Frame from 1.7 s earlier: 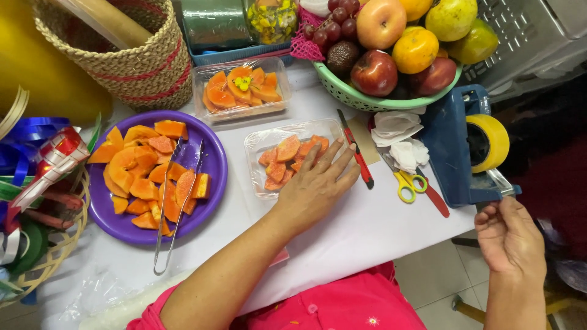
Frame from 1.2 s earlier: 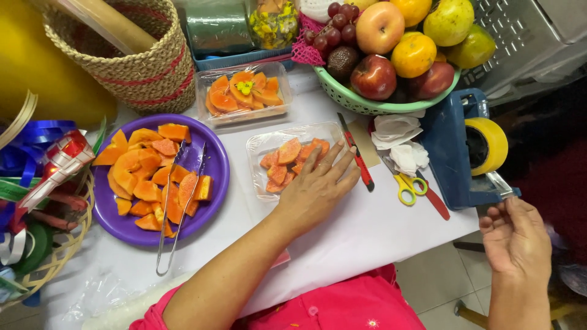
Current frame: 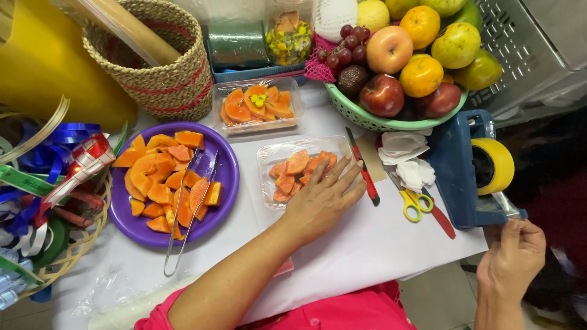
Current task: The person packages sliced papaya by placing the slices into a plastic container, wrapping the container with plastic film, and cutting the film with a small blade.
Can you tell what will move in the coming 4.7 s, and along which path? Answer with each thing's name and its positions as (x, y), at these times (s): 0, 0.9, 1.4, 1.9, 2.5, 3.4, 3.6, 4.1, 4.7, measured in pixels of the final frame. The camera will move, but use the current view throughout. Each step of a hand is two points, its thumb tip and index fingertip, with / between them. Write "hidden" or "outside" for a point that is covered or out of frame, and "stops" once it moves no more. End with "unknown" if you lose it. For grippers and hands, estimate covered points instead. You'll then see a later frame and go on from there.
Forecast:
small strip of clear tape: (511, 215) (509, 223) (428, 213) (372, 196) (367, 190) (371, 194) (363, 197) (368, 190) (367, 184)
right hand: (514, 221)/(517, 226) (506, 229)/(508, 233) (434, 213)/(437, 214) (375, 199)/(375, 193) (371, 197)/(376, 183) (379, 196)/(373, 192) (366, 201)/(364, 197) (370, 197)/(377, 187) (368, 189)/(377, 174)

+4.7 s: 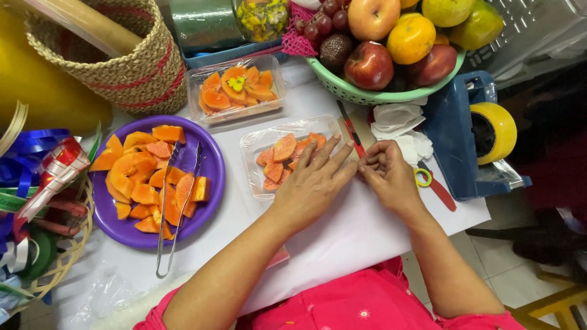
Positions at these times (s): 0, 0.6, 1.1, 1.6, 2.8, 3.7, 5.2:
small strip of clear tape: (360, 163) (374, 161) (364, 174) hidden hidden hidden hidden
left hand: (337, 178)/(356, 167) (336, 177)/(355, 168) (335, 178)/(354, 167) (336, 178)/(355, 167) (338, 179)/(356, 163) (337, 177)/(355, 164) (342, 179)/(366, 151)
right hand: (362, 168)/(370, 151) (384, 166)/(392, 153) (370, 176)/(364, 172) (356, 173)/(350, 171) (348, 169)/(346, 168) (350, 168)/(347, 162) (334, 197)/(335, 168)

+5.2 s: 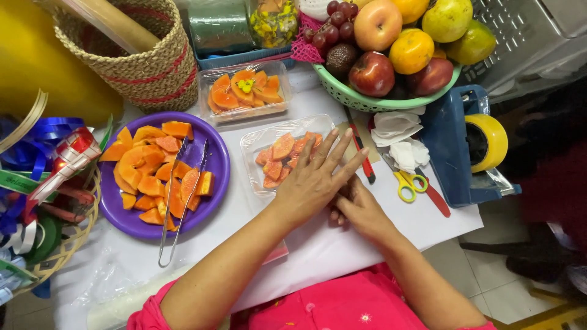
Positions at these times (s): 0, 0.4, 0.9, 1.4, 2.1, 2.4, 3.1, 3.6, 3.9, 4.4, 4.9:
roll of clear plastic film: (141, 298) (141, 298) (141, 298) (190, 285) (143, 317) (98, 306) outside (88, 328) (88, 329) (93, 328) (109, 304)
left hand: (343, 179)/(367, 153) (336, 189)/(375, 154) (284, 203)/(281, 171) (224, 285)/(256, 252) (168, 315)/(158, 297) (118, 315)/(77, 285) outside/(128, 290) (151, 324)/(125, 278) (163, 325)/(113, 284) outside/(140, 285) (174, 313)/(137, 270)
right hand: (334, 198)/(336, 171) (337, 189)/(345, 153) (371, 180)/(363, 170) (364, 182)/(361, 177) (361, 184)/(357, 179) (361, 185)/(356, 180) (359, 184)/(353, 179) (360, 183)/(358, 171) (360, 181)/(358, 169) (358, 180)/(356, 168) (356, 183)/(353, 173)

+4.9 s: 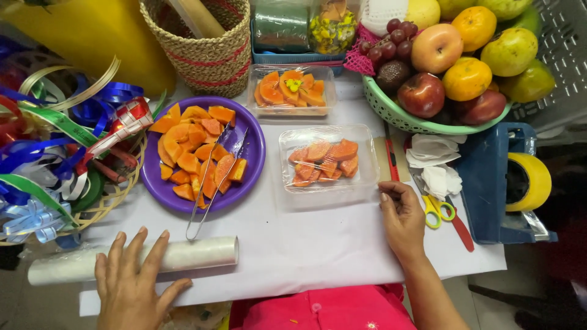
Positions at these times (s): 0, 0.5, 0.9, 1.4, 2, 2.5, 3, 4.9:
roll of clear plastic film: (134, 261) (140, 263) (140, 263) (140, 263) (140, 263) (125, 294) (54, 287) hidden
left hand: (188, 284)/(164, 236) (202, 256)/(167, 236) (317, 228)/(281, 186) (324, 226)/(298, 189) (203, 260)/(175, 249) (159, 277)/(80, 299) (99, 295)/(126, 287) unknown
right hand: (386, 196)/(384, 185) (386, 194)/(386, 183) (380, 195)/(394, 168) (376, 189)/(392, 157) (384, 192)/(397, 167) stops

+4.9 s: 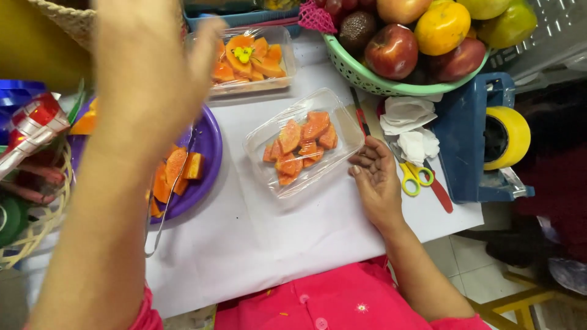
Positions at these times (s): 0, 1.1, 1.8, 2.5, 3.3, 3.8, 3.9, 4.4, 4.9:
clear film-wrapped container of papaya chunks: (303, 144) (302, 141) (301, 141) (297, 136) (295, 135) (291, 135) (290, 134) (287, 138) (283, 142)
right hand: (356, 168)/(368, 139) (342, 163)/(339, 157) (339, 159)/(339, 157) (335, 160)/(333, 158) (352, 153)/(362, 133) (345, 152)/(349, 126) (348, 149)/(354, 123) (285, 112)/(276, 101) (258, 130)/(260, 120)

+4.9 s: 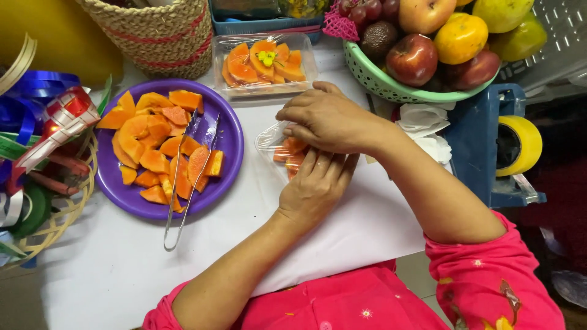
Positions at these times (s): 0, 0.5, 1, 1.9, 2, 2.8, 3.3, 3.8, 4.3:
clear film-wrapped container of papaya chunks: (307, 144) (317, 139) (318, 141) (324, 146) (325, 145) (327, 155) stops
left hand: (349, 167)/(352, 160) (343, 167)/(347, 164) (348, 165)/(360, 150) (347, 168)/(367, 152) (345, 168)/(365, 150) (332, 188)/(334, 122) (343, 192)/(321, 111) (328, 126)/(321, 100) (331, 115)/(323, 122)
right hand: (284, 131)/(284, 123) (262, 153)/(255, 137) (331, 92)/(322, 87) (333, 102)/(324, 111) (337, 101)/(327, 110) (351, 98)/(337, 112) (342, 98)/(334, 119) (337, 96)/(330, 117) (333, 97)/(330, 117)

